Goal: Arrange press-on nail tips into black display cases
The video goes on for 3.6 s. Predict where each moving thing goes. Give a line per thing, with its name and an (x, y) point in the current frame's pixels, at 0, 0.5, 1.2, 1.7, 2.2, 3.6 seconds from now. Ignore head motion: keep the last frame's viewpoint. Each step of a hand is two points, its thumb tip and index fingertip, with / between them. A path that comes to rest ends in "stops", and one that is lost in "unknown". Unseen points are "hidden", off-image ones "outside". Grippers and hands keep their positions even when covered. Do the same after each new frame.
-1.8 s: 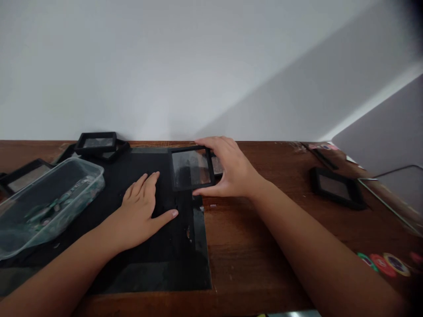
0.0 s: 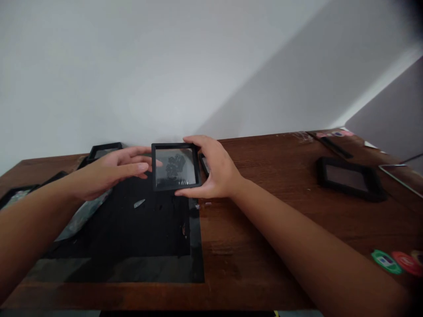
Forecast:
black display case: (176, 166) (172, 170) (178, 166) (178, 169) (196, 162) (251, 161)
black display case: (106, 151) (106, 151) (106, 151) (107, 145) (107, 140) (243, 151)
left hand: (153, 163)/(160, 155) (157, 170)/(163, 161) (113, 140)/(96, 129) unknown
right hand: (176, 195)/(179, 140) (172, 199)/(174, 144) (178, 193)/(181, 142) (178, 194)/(178, 145) (194, 180)/(194, 142) (252, 176)/(246, 146)

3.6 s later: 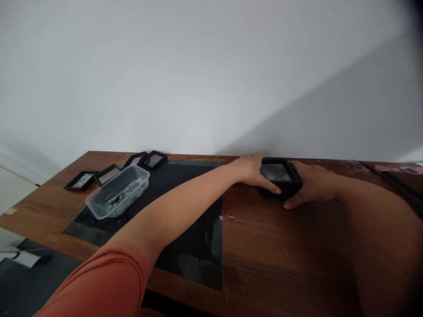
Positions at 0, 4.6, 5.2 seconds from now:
black display case: (276, 172) (285, 172) (285, 172)
black display case: (154, 160) hidden (251, 192)
right hand: (282, 198)/(279, 166) (288, 142)/(276, 161) (301, 139)/(276, 162)

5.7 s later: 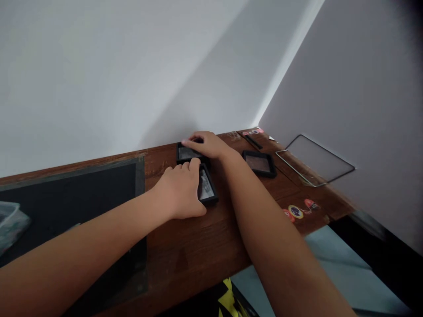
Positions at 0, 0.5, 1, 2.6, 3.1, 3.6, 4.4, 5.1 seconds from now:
black display case: (190, 152) (190, 146) (191, 152) (201, 177) stops
black display case: (206, 186) (197, 195) (197, 195) (197, 195) (197, 195) (197, 195) hidden hidden
black display case: hidden (194, 176) (155, 192) hidden hidden hidden hidden hidden
black hinged display case: (258, 164) (258, 164) (258, 164) (258, 164) (258, 164) (254, 163) (84, 206) (50, 205)
left hand: (201, 206)/(196, 167) (198, 201)/(192, 151) (161, 212)/(151, 160) unknown
right hand: (182, 141)/(187, 145) (185, 152)/(186, 147) (184, 153)/(187, 146) (182, 140)/(190, 145) (243, 144)/(233, 130) (250, 158)/(250, 149) (117, 237)/(91, 163) (88, 235)/(94, 166)

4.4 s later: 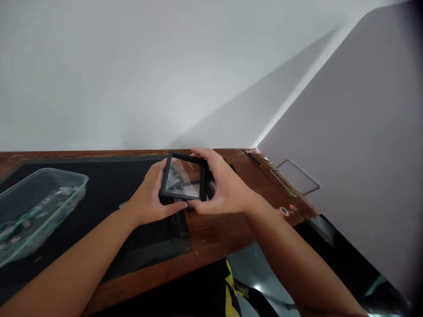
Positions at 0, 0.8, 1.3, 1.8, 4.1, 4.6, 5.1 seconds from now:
black hinged display case: (184, 178) (175, 172) (170, 172) (179, 175) (175, 183) (179, 184) (190, 184)
left hand: (185, 202)/(173, 160) (180, 194)/(167, 152) (168, 171)/(179, 164) (172, 171)/(185, 171) unknown
right hand: (192, 204)/(188, 152) (179, 198)/(178, 155) (183, 213)/(176, 157) (176, 201)/(173, 166) (173, 212)/(181, 158) (177, 197)/(203, 154) unknown

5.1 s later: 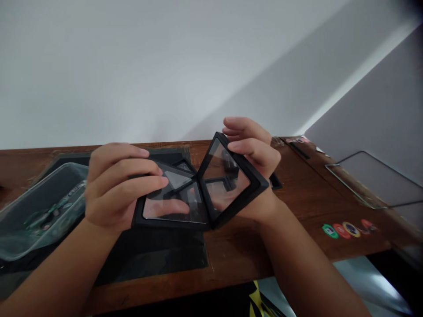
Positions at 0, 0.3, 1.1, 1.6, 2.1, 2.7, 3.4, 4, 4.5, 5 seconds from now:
black display case: (182, 171) (182, 171) (182, 171) (176, 177) (209, 166) (227, 161) stops
black hinged display case: (200, 189) (190, 192) (137, 243) (135, 220) (152, 204) (160, 222) (158, 208) stops
press-on nail tip: hidden hidden (134, 199) (134, 199) (134, 199) (134, 199) (133, 198) (135, 204) (136, 214) (144, 231)
left hand: (184, 194)/(165, 183) (154, 189)/(165, 189) (106, 249)/(141, 232) (111, 247)/(143, 223) (129, 233)/(154, 216) (165, 251)/(167, 221) (131, 212)/(132, 196) (132, 204)/(142, 201) (137, 213)/(138, 217) (150, 225)/(136, 236)

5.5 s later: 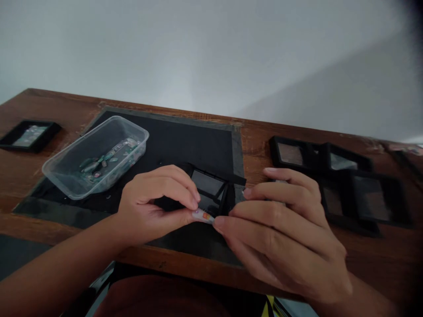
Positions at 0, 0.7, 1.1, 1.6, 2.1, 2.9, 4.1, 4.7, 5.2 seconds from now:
press-on nail tip: (204, 217) (204, 219) (204, 217) (204, 216) (203, 215) (197, 209) (201, 190) stops
left hand: (209, 211)/(197, 212) (208, 216)/(199, 215) (206, 213)/(204, 213) (207, 211)/(197, 213) (206, 211)/(192, 210) (175, 167)/(165, 182) (181, 185)/(184, 184) (165, 194)/(177, 199) (126, 158)/(126, 146)
right hand: (223, 215)/(219, 227) (219, 215)/(216, 223) (220, 215)/(216, 222) (218, 214)/(217, 222) (219, 211)/(217, 221) (202, 215)/(209, 231) (210, 206)/(203, 197) (211, 206)/(204, 195) (215, 201)/(201, 193)

